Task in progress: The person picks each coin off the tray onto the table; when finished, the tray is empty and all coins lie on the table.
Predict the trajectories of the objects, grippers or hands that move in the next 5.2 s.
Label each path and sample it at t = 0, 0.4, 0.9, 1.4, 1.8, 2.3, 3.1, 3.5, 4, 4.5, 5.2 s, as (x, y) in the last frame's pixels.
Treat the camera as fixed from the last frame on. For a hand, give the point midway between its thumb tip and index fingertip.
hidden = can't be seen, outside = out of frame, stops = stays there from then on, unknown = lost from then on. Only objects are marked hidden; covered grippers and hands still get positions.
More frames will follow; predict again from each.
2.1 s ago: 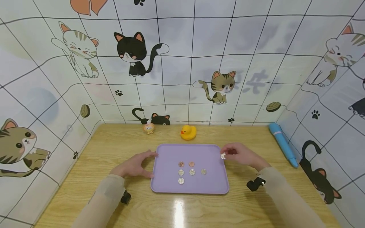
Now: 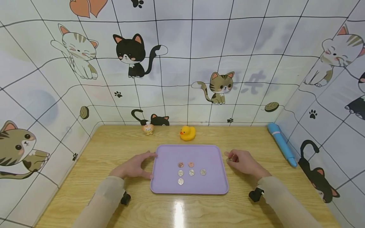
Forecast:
right hand: (231, 160) (231, 160) (230, 160) (230, 160) (231, 153) (215, 154) (191, 163) (192, 164) (193, 165) stops

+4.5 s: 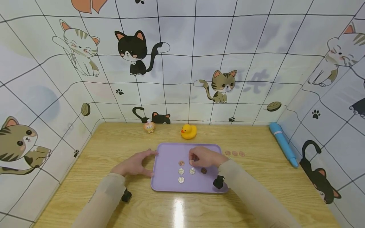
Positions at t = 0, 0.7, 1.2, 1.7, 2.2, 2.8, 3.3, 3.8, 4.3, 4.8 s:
copper coin: (192, 163) (193, 162) (197, 160) (205, 158) (218, 157) (231, 159) (237, 161) stops
right hand: (193, 163) (196, 162) (199, 162) (206, 159) (219, 157) (232, 159) (240, 161) stops

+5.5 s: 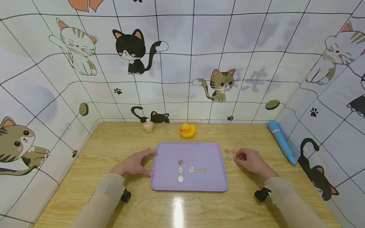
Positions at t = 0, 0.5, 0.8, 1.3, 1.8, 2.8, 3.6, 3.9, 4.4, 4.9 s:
copper coin: (181, 162) (181, 162) (181, 162) (181, 162) (181, 162) (180, 162) (181, 162) (181, 162) (183, 162) (188, 160)
right hand: (237, 158) (238, 157) (235, 152) (217, 155) (194, 159) (182, 163) (183, 163) (183, 164) (186, 163) (190, 161)

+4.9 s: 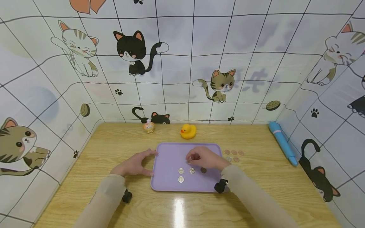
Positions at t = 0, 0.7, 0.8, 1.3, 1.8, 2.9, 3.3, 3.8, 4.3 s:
copper coin: (189, 161) (206, 155) (209, 155) (223, 154) (238, 158) (244, 161) stops
right hand: (190, 162) (207, 157) (210, 157) (224, 156) (239, 157) (246, 160) (245, 160) (246, 159) (245, 156)

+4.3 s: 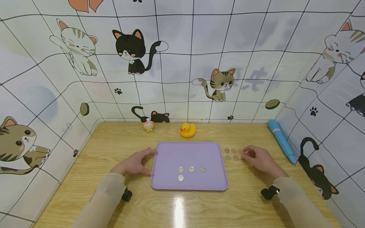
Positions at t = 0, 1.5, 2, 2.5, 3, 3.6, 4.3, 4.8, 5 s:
right hand: (244, 155) (206, 169) stops

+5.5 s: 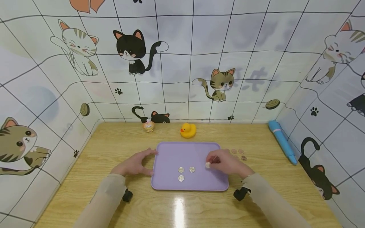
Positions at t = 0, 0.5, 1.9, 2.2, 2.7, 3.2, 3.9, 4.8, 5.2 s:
silver coin: (208, 165) (220, 161) (231, 167) (230, 167) (231, 167) (231, 166) (230, 166) hidden hidden
right hand: (211, 166) (223, 161) (233, 167) (233, 167) (233, 168) (233, 166) (232, 165) (220, 162) (204, 167)

